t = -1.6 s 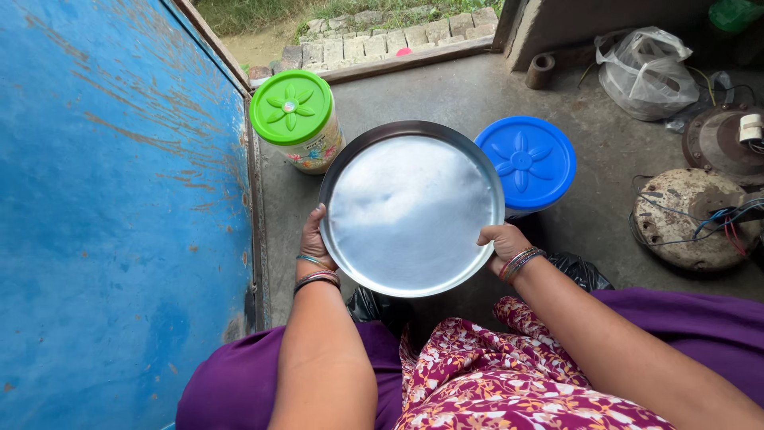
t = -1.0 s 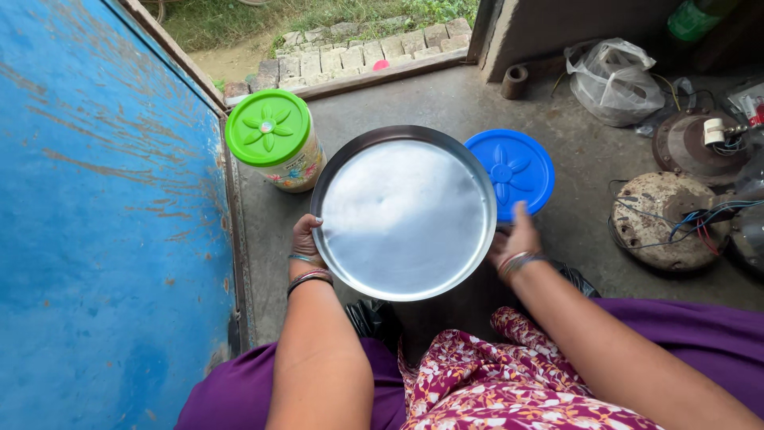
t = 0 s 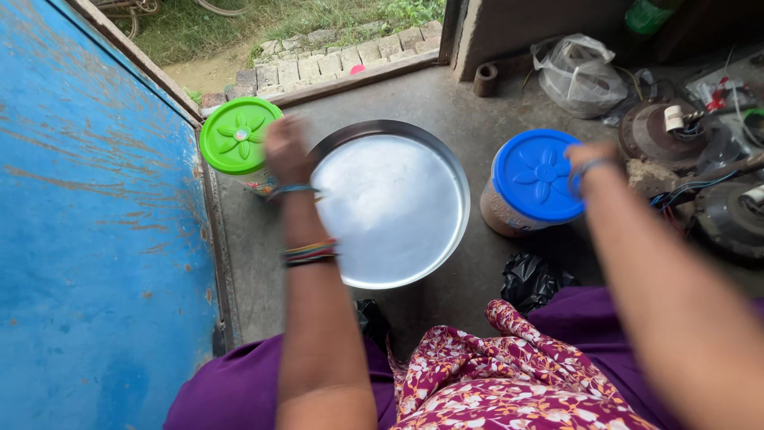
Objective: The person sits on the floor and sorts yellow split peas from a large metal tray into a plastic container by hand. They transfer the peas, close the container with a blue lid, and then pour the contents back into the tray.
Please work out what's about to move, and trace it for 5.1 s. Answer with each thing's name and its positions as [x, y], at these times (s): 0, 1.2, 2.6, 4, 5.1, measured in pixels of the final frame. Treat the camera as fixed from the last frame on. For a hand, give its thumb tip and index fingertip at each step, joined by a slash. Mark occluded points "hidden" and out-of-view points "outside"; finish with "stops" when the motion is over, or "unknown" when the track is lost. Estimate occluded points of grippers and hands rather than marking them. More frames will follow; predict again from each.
round steel tray: [383, 204] [383, 204] [383, 204] [383, 204] [368, 207]
blue plastic lid: [543, 174] [538, 178] [550, 169] [456, 147] [456, 147]
clear plastic container with blue flowers: [519, 203] [527, 203] [534, 199] [537, 182] [560, 175]
small steel cup: hidden hidden [526, 201] [534, 200] [564, 168]
yellow split peas: hidden hidden [527, 179] [527, 179] [536, 206]
left hand: [300, 128]/[295, 124] [506, 163]/[490, 181] [513, 148]/[507, 153] [503, 168]/[499, 180] [438, 199]/[442, 199]
right hand: [574, 164]/[600, 158] [539, 144]/[573, 145] [529, 112]/[532, 135] [525, 186]/[539, 191] [567, 191]/[574, 182]

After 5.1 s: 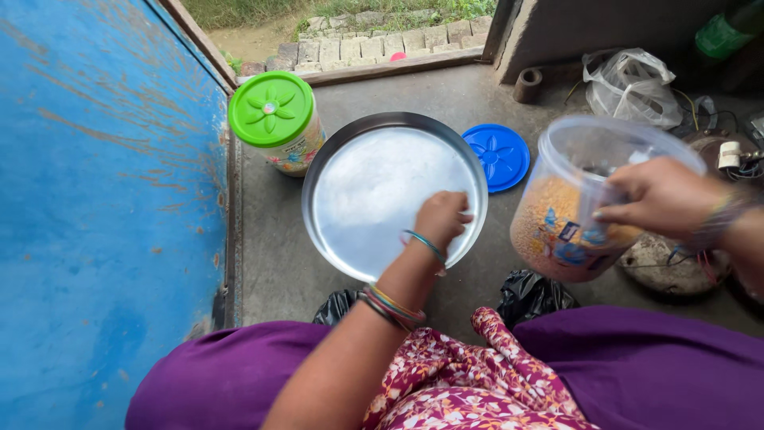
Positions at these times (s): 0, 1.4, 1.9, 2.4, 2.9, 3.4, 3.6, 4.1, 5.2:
round steel tray: [394, 198] [382, 205] [382, 205] [382, 205] [382, 205] [390, 199] [396, 196] [395, 204] [373, 212]
clear plastic container with blue flowers: [594, 201] [257, 194] [269, 194] [287, 194] [299, 193] [312, 178] [311, 174] [312, 180] [376, 140]
small steel cup: [600, 191] [281, 201] [299, 201] [316, 200] [327, 201] [339, 187] [343, 184] [365, 185] [404, 164]
yellow split peas: [563, 227] [309, 212] [385, 206] [377, 226] stops
left hand: [464, 203]/[468, 204] [179, 142]/[190, 170] [192, 132]/[195, 173] [220, 128]/[207, 173] [211, 123]/[209, 167] [258, 194]/[287, 192] [296, 199]/[311, 198] [308, 213]/[327, 214] [299, 152]/[327, 132]
right hand: [599, 217]/[608, 210] [290, 208]/[297, 215] [311, 202]/[315, 216] [332, 199]/[333, 214] [354, 187]/[352, 208] [383, 164]/[380, 189] [388, 158]/[386, 184] [395, 150]/[394, 174] [439, 139]/[418, 140]

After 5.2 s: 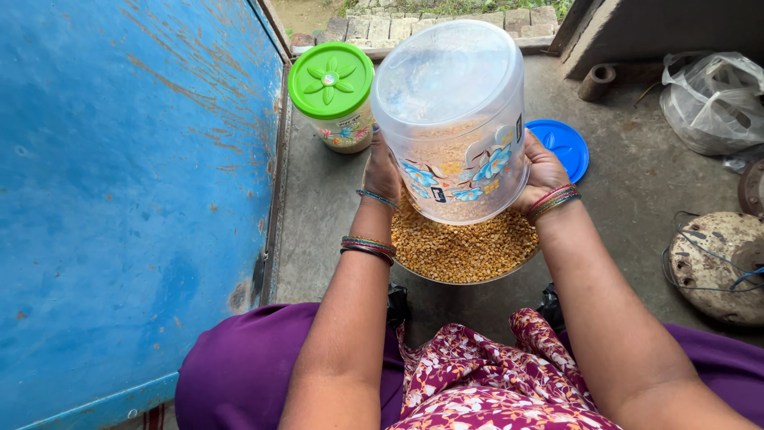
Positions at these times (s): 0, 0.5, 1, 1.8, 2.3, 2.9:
clear plastic container with blue flowers: [451, 123] [471, 117] [450, 113] [405, 144] [401, 147] [456, 117]
small steel cup: [492, 149] [507, 148] [509, 136] [439, 135] [408, 147] [513, 88]
left hand: [373, 126]/[399, 109] [379, 118]/[407, 106] [385, 122]/[405, 102] [320, 139]/[359, 118] [321, 135]/[361, 108] [304, 130]/[361, 102]
right hand: [519, 129]/[495, 128] [530, 128]/[504, 125] [552, 101]/[521, 103] [473, 132]/[450, 124] [435, 139]/[405, 136] [582, 46]/[524, 69]

